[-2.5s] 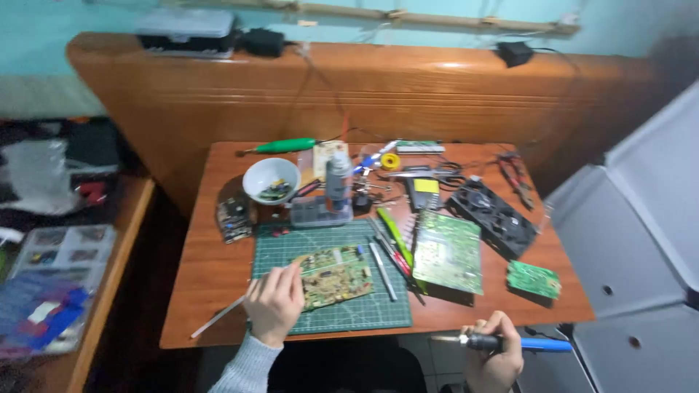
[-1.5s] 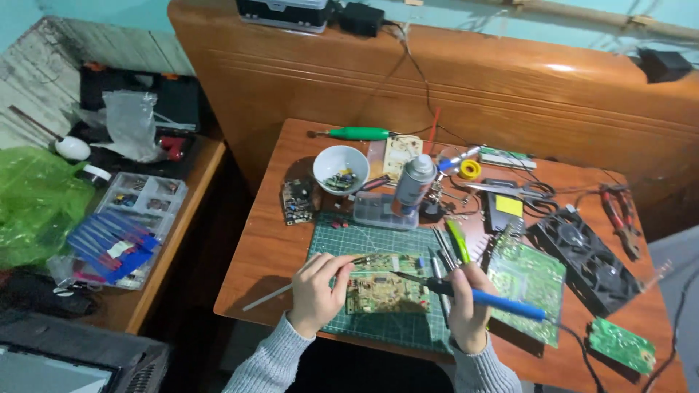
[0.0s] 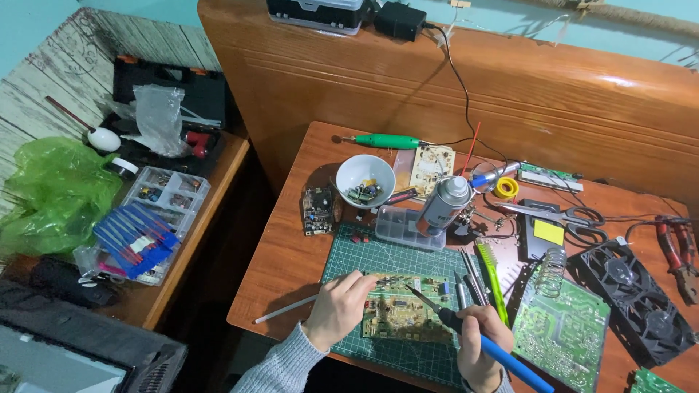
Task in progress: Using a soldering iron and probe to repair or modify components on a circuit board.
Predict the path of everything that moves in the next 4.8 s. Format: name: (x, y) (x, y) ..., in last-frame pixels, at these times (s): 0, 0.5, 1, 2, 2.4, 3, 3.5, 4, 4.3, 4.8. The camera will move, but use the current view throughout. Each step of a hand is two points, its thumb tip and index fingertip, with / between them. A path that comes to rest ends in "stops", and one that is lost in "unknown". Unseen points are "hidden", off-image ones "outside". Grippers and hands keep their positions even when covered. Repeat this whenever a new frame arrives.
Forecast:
blue-handled soldering iron: (476, 337) (467, 329) (465, 326) (466, 328) (466, 329) (467, 332) (466, 333) (465, 334) stops
left hand: (371, 286)/(376, 276) (374, 289)/(379, 283) (374, 288)/(375, 286) (377, 288)/(380, 287) (380, 290)/(383, 287) (379, 292)/(385, 289) (385, 298)/(384, 291) (378, 293)/(380, 296) (381, 292)/(381, 292) (378, 293)/(383, 289)
right hand: (472, 314)/(458, 315) (456, 302)/(454, 314) (453, 315)/(455, 310) (461, 304)/(454, 313) (463, 307)/(455, 313) (466, 307)/(458, 316) (463, 308)/(455, 317) (462, 309)/(456, 316) (460, 309)/(457, 321) (455, 310)/(453, 321)

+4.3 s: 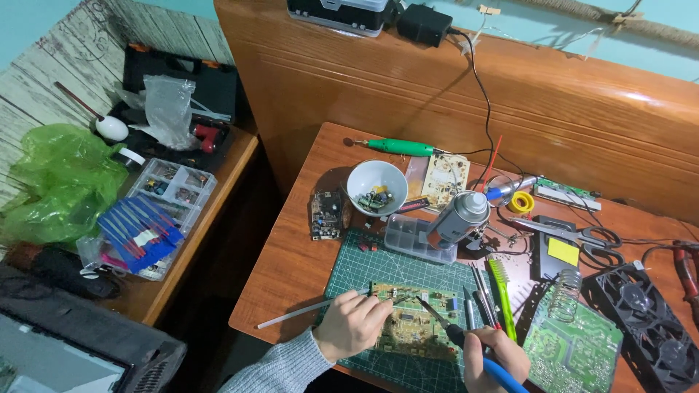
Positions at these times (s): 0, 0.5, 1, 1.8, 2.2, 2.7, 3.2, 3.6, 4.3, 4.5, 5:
blue-handled soldering iron: (474, 354) (470, 353) (472, 353) (470, 354) (473, 355) (474, 355) (463, 348) (458, 347) (452, 344) stops
right hand: (471, 330)/(466, 341) (465, 330)/(462, 341) (468, 330)/(465, 340) (465, 331)/(462, 341) (471, 331)/(466, 336) (471, 330)/(466, 337) (455, 325)/(454, 334) (450, 325)/(449, 332) (442, 323)/(444, 330) stops

